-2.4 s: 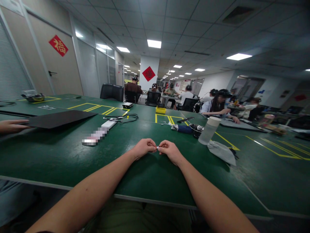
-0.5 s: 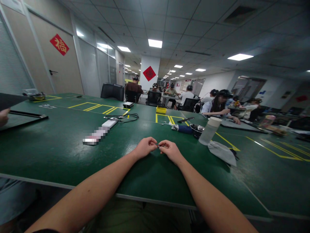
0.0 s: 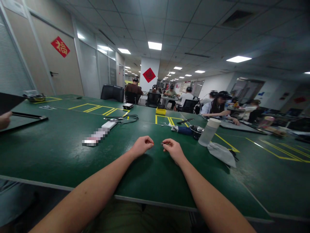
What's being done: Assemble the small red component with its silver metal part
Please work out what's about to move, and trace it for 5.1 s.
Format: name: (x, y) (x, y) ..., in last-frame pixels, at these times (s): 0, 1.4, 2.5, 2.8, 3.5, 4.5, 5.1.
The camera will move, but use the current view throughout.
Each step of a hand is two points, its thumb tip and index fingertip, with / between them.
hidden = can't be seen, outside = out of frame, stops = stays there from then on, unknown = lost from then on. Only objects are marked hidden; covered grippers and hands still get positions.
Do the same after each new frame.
small red component: hidden (157, 148) (157, 147) (158, 147) hidden (206, 156) hidden
small silver metal part: (162, 144) (158, 148) (158, 148) (159, 148) (157, 148) hidden hidden
left hand: (153, 146)/(153, 144) (157, 151)/(159, 148) (158, 151)/(158, 148) (158, 152)/(158, 148) (158, 152)/(161, 148) (157, 152)/(159, 151) (156, 152)/(158, 153)
right hand: (164, 145)/(163, 143) (159, 149)/(159, 147) (158, 151)/(159, 148) (158, 150)/(159, 147) (158, 150)/(158, 147) (213, 147)/(213, 146) (214, 142)/(201, 142)

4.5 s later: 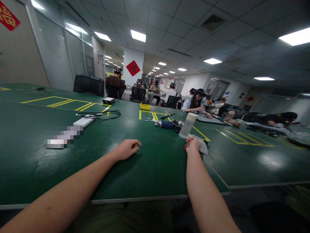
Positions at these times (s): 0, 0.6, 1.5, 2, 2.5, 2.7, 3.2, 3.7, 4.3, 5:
small red component: (186, 147) hidden hidden (132, 138) (135, 144) (136, 145) (136, 146) (138, 147) stops
left hand: (139, 148)/(142, 147) (139, 148)/(140, 148) (142, 159)/(146, 159) (130, 141)/(133, 141) (135, 147)/(138, 145) stops
right hand: (191, 139)/(191, 138) (192, 134)/(182, 135) (148, 140)/(146, 139) (134, 150)/(133, 149) (139, 147)/(138, 143) (138, 146)/(140, 143) (139, 145)/(140, 142) stops

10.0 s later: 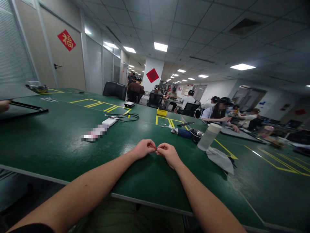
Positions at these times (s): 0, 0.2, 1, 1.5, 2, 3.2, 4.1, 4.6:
small red component: (155, 150) (155, 149) hidden hidden hidden hidden (174, 153) (160, 159)
left hand: (156, 151)/(156, 149) (156, 150)/(156, 149) (158, 155)/(158, 151) (158, 153)/(158, 149) (157, 153)/(159, 148) (155, 150)/(157, 148) (155, 151)/(157, 152) (156, 163)/(161, 155)
right hand: (157, 149)/(159, 148) (158, 149)/(159, 149) (159, 148)/(158, 149) (158, 151)/(158, 148) (183, 140)/(185, 139) (227, 157)/(218, 153) (184, 139)/(173, 143) (165, 152)/(162, 149)

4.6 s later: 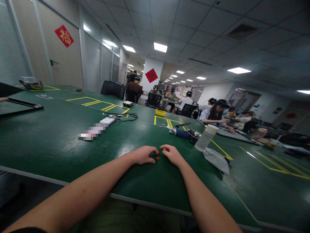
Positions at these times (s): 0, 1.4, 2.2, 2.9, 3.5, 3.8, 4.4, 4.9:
small red component: (157, 159) (156, 151) stops
left hand: (154, 163)/(159, 155) (155, 152)/(157, 152) (155, 148)/(156, 150) (155, 152)/(157, 152) stops
right hand: (163, 152)/(160, 149) (159, 153)/(158, 151) (159, 149)/(157, 148) (157, 152)/(156, 149) stops

